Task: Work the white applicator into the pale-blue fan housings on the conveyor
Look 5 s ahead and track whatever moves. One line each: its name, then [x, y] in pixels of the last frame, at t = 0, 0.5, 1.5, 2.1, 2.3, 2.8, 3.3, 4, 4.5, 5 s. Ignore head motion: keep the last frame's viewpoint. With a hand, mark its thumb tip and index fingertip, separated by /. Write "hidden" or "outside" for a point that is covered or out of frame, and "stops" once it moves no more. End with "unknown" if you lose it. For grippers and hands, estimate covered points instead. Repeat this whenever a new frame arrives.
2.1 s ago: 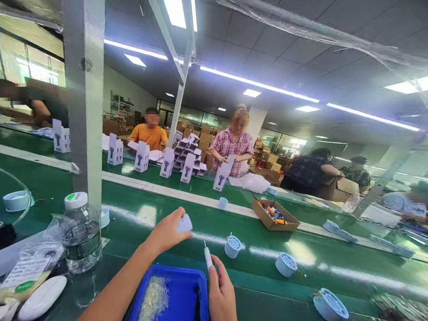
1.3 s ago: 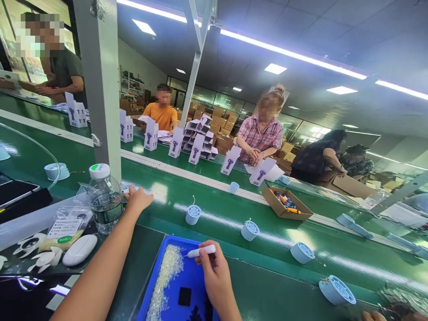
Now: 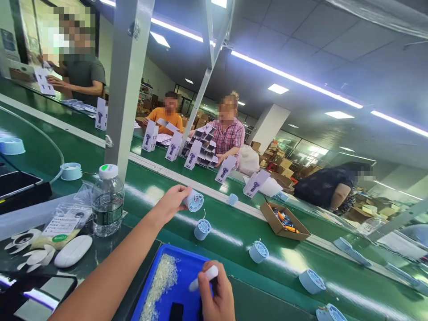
white applicator pen: [203, 278] [226, 261] [227, 258] [226, 259] [216, 255] [203, 247] [219, 253] hidden hidden hidden
pale-blue fan housing: [194, 201] [210, 218] [213, 224] [213, 230] [214, 221] [215, 229] [208, 207] [243, 275] [239, 285] [234, 294]
left hand: [195, 188]/[188, 195] [211, 205]/[204, 211] [219, 211]/[209, 216] [217, 216]/[209, 221] [219, 211]/[210, 218] [220, 210]/[212, 218] [225, 205]/[214, 202] [252, 251]/[237, 260] [226, 224]/[215, 229] [242, 286]/[242, 268]
right hand: [200, 272]/[199, 280] [233, 265]/[232, 259] [233, 262]/[231, 254] [232, 261]/[228, 251] [219, 259]/[215, 252] [215, 256]/[202, 253] [266, 265]/[264, 268] outside unknown

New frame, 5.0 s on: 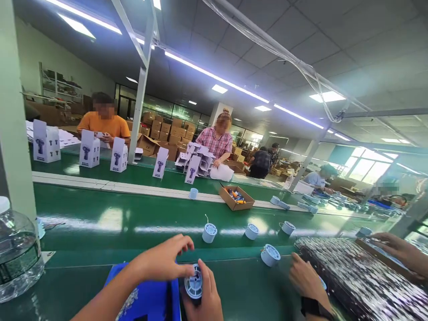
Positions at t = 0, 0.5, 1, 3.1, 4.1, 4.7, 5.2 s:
white applicator pen: hidden hidden hidden [194, 307] outside outside outside
pale-blue fan housing: [194, 282] [200, 287] [211, 274] [148, 250] stops
pale-blue fan housing: hidden [64, 233] [64, 233] hidden [107, 220] [98, 223] [103, 222]
left hand: [191, 270]/[193, 254] [193, 294]/[206, 275] [195, 248]/[197, 245] [99, 233]/[93, 225] [134, 211]/[130, 198] [131, 210]/[126, 196] [136, 203]/[125, 201]
right hand: [190, 286]/[198, 262] [190, 291]/[201, 267] [200, 284]/[214, 263] unknown

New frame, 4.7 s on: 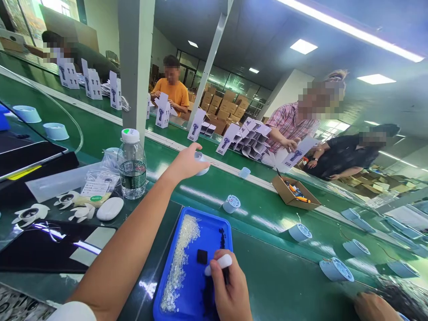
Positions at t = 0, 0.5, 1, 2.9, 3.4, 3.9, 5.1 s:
white applicator pen: [218, 265] [218, 279] [217, 253] [238, 212] [220, 224] [219, 224] [221, 249]
pale-blue fan housing: [201, 164] [209, 165] [236, 173] [237, 167] [205, 182] [254, 201] [254, 201]
pale-blue fan housing: [110, 148] [110, 148] [110, 148] [110, 148] [110, 148] [153, 164] [209, 174]
left hand: [210, 164]/[202, 150] [216, 159]/[203, 154] [237, 165]/[231, 170] [241, 175]/[229, 171] [204, 182]/[202, 175] [171, 173]/[162, 170] [198, 168]/[191, 169]
right hand: [214, 263]/[211, 269] [214, 275]/[212, 282] [220, 250]/[216, 254] [245, 219]/[240, 210] [227, 221]/[221, 221] [222, 222]/[219, 226] [217, 244]/[222, 256]

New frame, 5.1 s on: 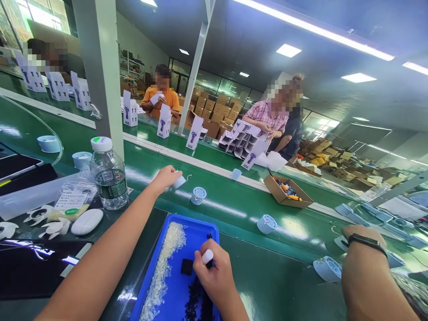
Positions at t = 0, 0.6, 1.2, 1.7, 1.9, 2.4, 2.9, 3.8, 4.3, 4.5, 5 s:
white applicator pen: [206, 258] [227, 233] [234, 227] [232, 227] [219, 225] [223, 221] [216, 223] [204, 237] [204, 237] [204, 237] [213, 254]
pale-blue fan housing: [178, 180] [210, 191] [226, 197] [235, 198] [248, 200] [267, 203] [233, 176] [195, 193] [199, 194] stops
pale-blue fan housing: [82, 160] [82, 160] [82, 160] [82, 160] [82, 160] [82, 160] [82, 160] [82, 160] [82, 160] [82, 160] [133, 172]
left hand: [182, 173]/[176, 175] [214, 180]/[208, 185] [222, 187]/[216, 192] [229, 191]/[219, 194] [227, 180]/[216, 194] [229, 187]/[222, 196] [212, 175]/[200, 170] [193, 192]/[196, 183] [169, 175]/[165, 171] [156, 179]/[151, 174] [152, 184]/[148, 180]
right hand: [198, 253]/[203, 266] [228, 233]/[225, 230] [237, 229]/[232, 222] [233, 230]/[229, 221] [218, 230]/[208, 232] [225, 228]/[210, 222] [216, 230]/[212, 220] [205, 235]/[200, 232] [205, 236]/[199, 236] [204, 236]/[199, 237] [209, 244]/[216, 258]

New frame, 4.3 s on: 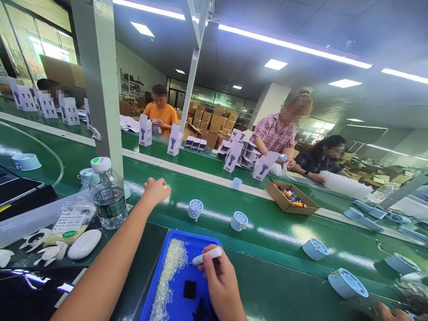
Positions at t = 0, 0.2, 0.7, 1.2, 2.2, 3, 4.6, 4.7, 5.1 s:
white applicator pen: [207, 256] [206, 256] [217, 275] [216, 276] [205, 275] [234, 246] hidden [213, 251] [205, 250]
pale-blue fan housing: [126, 189] [126, 189] [133, 190] [167, 200] [190, 193] [218, 214] [184, 200] [184, 203] [191, 205]
left hand: [169, 190]/[165, 186] [157, 195]/[151, 190] [152, 200]/[149, 196] [171, 195]/[168, 193] [198, 181]/[191, 186] [223, 206]/[212, 208] [184, 208]/[183, 197] [184, 211]/[187, 197] [170, 189]/[166, 186]
right hand: [208, 254]/[202, 255] [206, 254]/[201, 255] [213, 263]/[221, 280] [211, 262]/[219, 281] [201, 263]/[206, 280] [237, 246]/[231, 239] unknown

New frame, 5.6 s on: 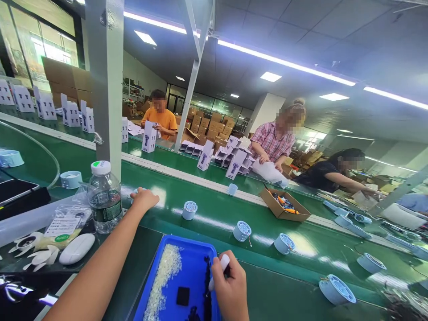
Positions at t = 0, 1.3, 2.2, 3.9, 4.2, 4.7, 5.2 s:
white applicator pen: [219, 271] [207, 266] [231, 247] [225, 246] [217, 245] [202, 260] [200, 261]
pale-blue fan housing: [135, 193] [176, 190] [215, 213] [230, 225] [199, 194] [188, 209] [189, 213]
left hand: [159, 197]/[154, 198] [181, 183]/[175, 187] [219, 206]/[208, 207] [238, 218]/[227, 219] [207, 192]/[195, 189] [192, 208]/[197, 206] [154, 193]/[149, 189]
right hand: [216, 257]/[223, 275] [204, 260]/[206, 275] [235, 249]/[230, 242] [223, 252]/[215, 244] [219, 252]/[217, 244] [203, 255]/[201, 255] [200, 256]/[199, 258]

